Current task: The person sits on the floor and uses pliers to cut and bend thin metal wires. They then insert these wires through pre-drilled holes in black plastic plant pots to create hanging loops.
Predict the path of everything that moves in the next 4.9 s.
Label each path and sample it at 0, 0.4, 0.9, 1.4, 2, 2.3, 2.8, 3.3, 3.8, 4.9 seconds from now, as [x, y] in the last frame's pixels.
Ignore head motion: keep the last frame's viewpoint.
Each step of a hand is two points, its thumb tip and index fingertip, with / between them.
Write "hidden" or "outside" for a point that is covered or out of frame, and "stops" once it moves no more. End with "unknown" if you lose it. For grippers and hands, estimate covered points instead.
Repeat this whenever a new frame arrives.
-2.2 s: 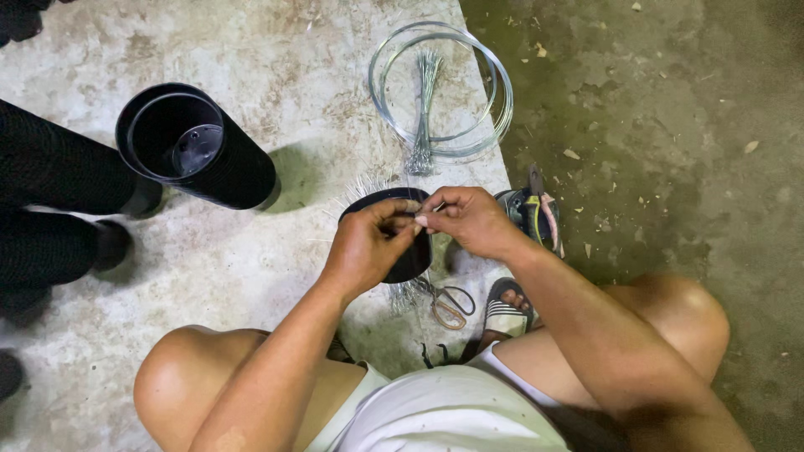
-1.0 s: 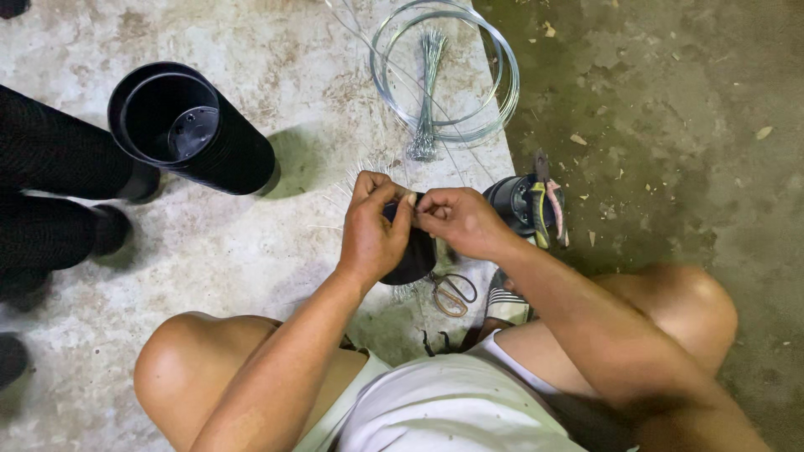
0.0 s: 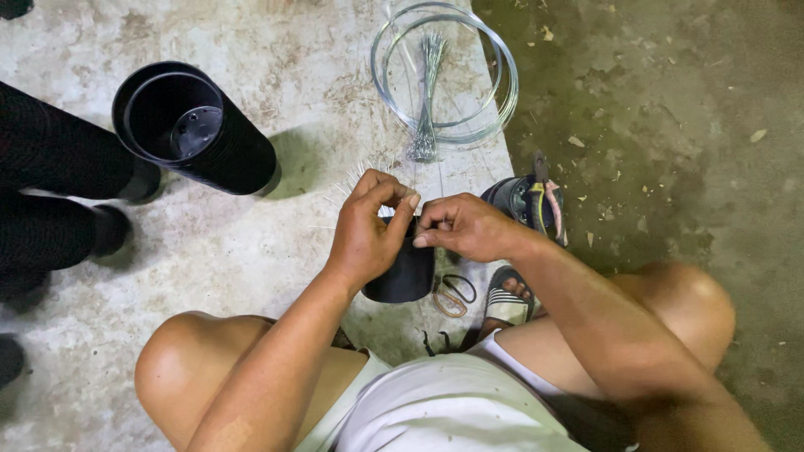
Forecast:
small black plastic pot: [402, 266] [383, 247] [369, 248] [373, 241] [373, 239] [374, 239] [389, 241] [421, 257] [440, 242] [432, 217]
thin metal wire hanger: [408, 88] [402, 106] [382, 110] [384, 104] [451, 115] [449, 105] [465, 104] [415, 81] [341, 102] [295, 92]
left hand: [415, 202]/[407, 202] [395, 191]/[390, 196] [379, 184]/[372, 191] [383, 180]/[375, 184] [384, 179]/[377, 183] [385, 180]/[377, 183] [369, 166]/[371, 189] [371, 173]/[380, 197] [445, 239]/[440, 215] [422, 210]/[420, 205]
right hand: [421, 245]/[425, 240] [419, 217]/[405, 205] [480, 176]/[464, 182] [491, 180]/[475, 185] [498, 183]/[474, 202] [466, 207]/[467, 213] [475, 188]/[471, 185] [465, 180]/[467, 178] [447, 176]/[451, 175] [456, 174]/[454, 169]

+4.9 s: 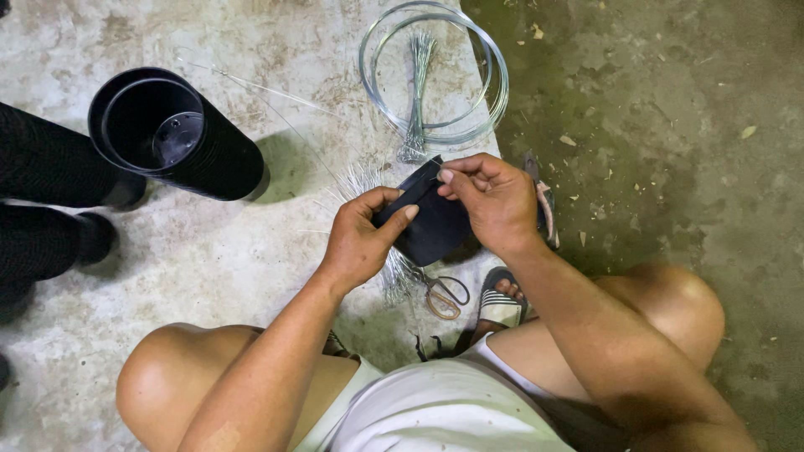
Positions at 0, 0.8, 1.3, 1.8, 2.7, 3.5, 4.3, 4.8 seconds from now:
small black plastic pot: [425, 218] [404, 195] [396, 174] [398, 183] [399, 218] [409, 245] [411, 256] [410, 249]
thin metal wire hanger: [283, 95] [304, 105] [281, 118] [305, 122] [327, 104] [321, 113] [336, 111] [331, 102]
left hand: [414, 213]/[413, 207] [417, 216]/[409, 201] [410, 237]/[414, 219] [417, 225]/[413, 219] [417, 218]/[406, 193] [409, 204]/[408, 215] stops
right hand: [448, 175]/[445, 171] [440, 185]/[440, 180] [449, 212]/[448, 186] [431, 224]/[432, 214] [424, 220]/[421, 212] [429, 223]/[429, 228] [418, 232]/[419, 228] [424, 238]/[423, 233]

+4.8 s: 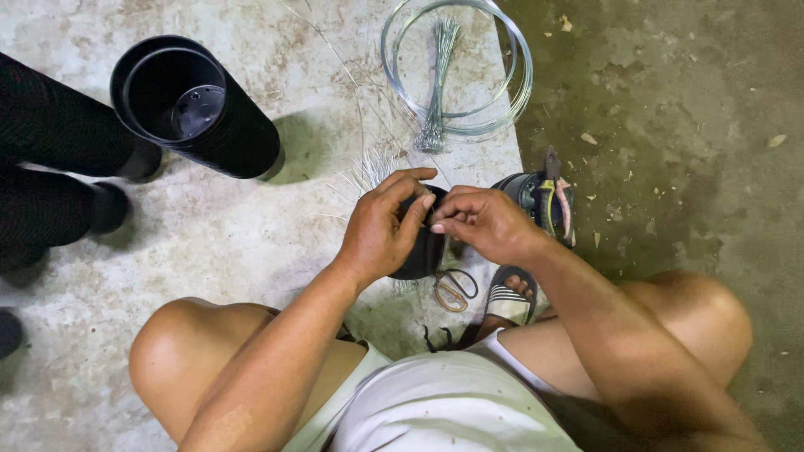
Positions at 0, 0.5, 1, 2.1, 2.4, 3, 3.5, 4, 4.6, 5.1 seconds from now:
small black plastic pot: [421, 241] [410, 233] [402, 207] [338, 203] [250, 214] [182, 235] stops
thin metal wire hanger: [354, 85] [344, 118] [334, 158] [325, 181] [182, 193] [105, 225] hidden hidden hidden hidden
thin metal wire strands: hidden hidden hidden hidden hidden hidden hidden hidden [430, 203] [384, 135]
left hand: [428, 200]/[422, 202] [307, 120]/[308, 95] [315, 134]/[320, 117] [315, 181]/[315, 173] [169, 178]/[170, 171] [67, 224]/[66, 225] unknown
right hand: [438, 230]/[437, 226] [441, 235]/[442, 229] [436, 240]/[433, 233] [402, 260]/[384, 230] [401, 256]/[386, 234] [419, 256]/[407, 235] [441, 231]/[434, 218] [445, 252]/[434, 242] [454, 231]/[455, 227] [456, 198]/[451, 185]

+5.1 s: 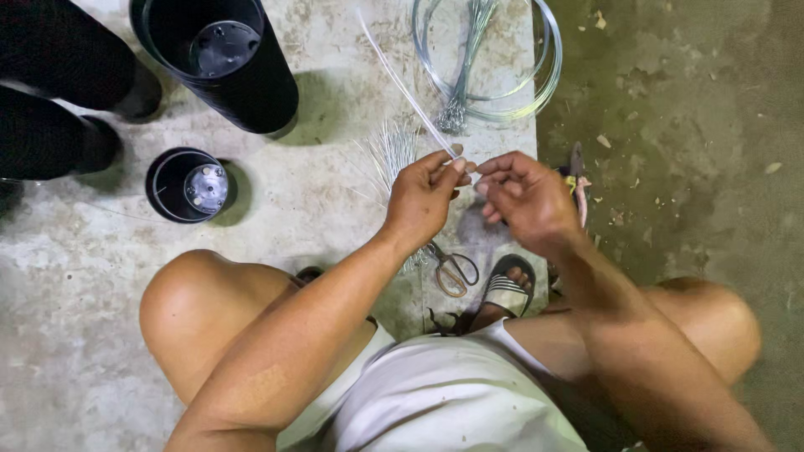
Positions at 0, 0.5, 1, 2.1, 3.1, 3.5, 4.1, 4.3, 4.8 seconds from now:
thin metal wire strands: [421, 110] [393, 134] [395, 148] [476, 198] [476, 165] [460, 189] [449, 168] [451, 166] [451, 157]
left hand: [463, 164]/[467, 154] [385, 110]/[397, 103] [386, 93]/[402, 87] [478, 205]/[484, 198] [447, 186]/[443, 179] [459, 186]/[463, 171] [443, 154]/[444, 137] [451, 161]/[455, 143] [449, 160]/[460, 141]
right hand: [484, 186]/[480, 173] [448, 219]/[441, 216] [419, 248]/[420, 239] [499, 202]/[500, 191] [606, 118]/[617, 112] [471, 195]/[470, 188] [463, 193]/[456, 190] [468, 190]/[459, 190] [476, 189]/[470, 187]

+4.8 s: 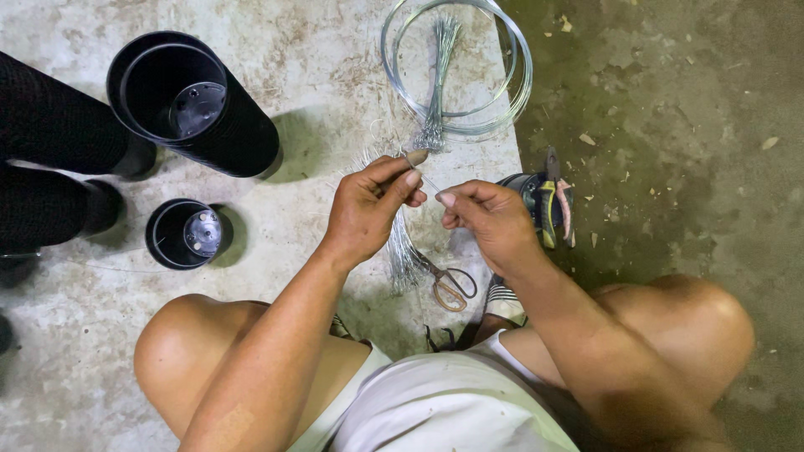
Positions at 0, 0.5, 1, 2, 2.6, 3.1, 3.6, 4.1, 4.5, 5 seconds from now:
thin metal wire strands: [418, 173] [417, 177] [414, 170] [414, 171] [412, 162] [403, 172] [407, 158] [402, 163] [395, 153] [357, 180]
left hand: [414, 177]/[424, 158] [412, 176]/[424, 161] [409, 176]/[420, 162] [404, 169]/[415, 153] [401, 162]/[412, 150] [396, 159]/[413, 147] [400, 156]/[407, 141] [400, 164]/[414, 143] [391, 156]/[409, 143] [340, 121]/[354, 103]
right hand: [449, 200]/[443, 199] [441, 208]/[441, 211] [451, 197]/[449, 204] [448, 206]/[441, 205] [455, 201]/[448, 198] [454, 200]/[449, 198] [450, 209]/[444, 203] [442, 215]/[439, 210] [439, 228]/[431, 220] [427, 302]/[424, 301]

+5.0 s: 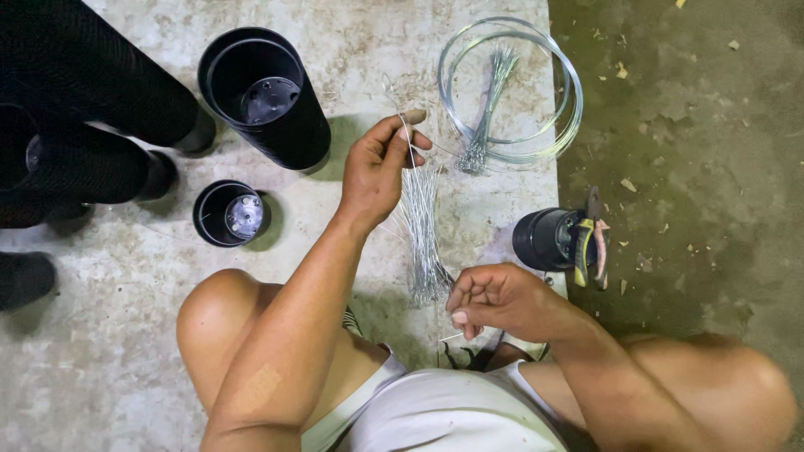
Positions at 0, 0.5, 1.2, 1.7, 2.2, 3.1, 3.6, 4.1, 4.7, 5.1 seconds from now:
small black plastic pot: [254, 79] [254, 79] [247, 84] [248, 82] [242, 52] [481, 236] [480, 238] [472, 230] [453, 209] [455, 226]
thin metal wire strands: [412, 188] [402, 235] [436, 260] [467, 231] [498, 202] [539, 166] [543, 163] [525, 143] [491, 161] [494, 163]
left hand: [407, 131]/[422, 117] [391, 147]/[400, 117] [281, 118]/[272, 116] [271, 123]/[265, 123] [261, 85]/[255, 80] [463, 229]/[474, 211] [460, 232]/[474, 208] [462, 234]/[471, 213] [473, 229]/[478, 216] [477, 228]/[476, 221]
right hand: [458, 316]/[455, 315] [456, 328]/[455, 313] [471, 295]/[466, 283] [470, 280]/[466, 270] [487, 250]/[483, 233] [508, 220]/[513, 200] [504, 219]/[513, 199] [493, 225]/[502, 207] [486, 231]/[489, 213] [479, 237]/[494, 187]

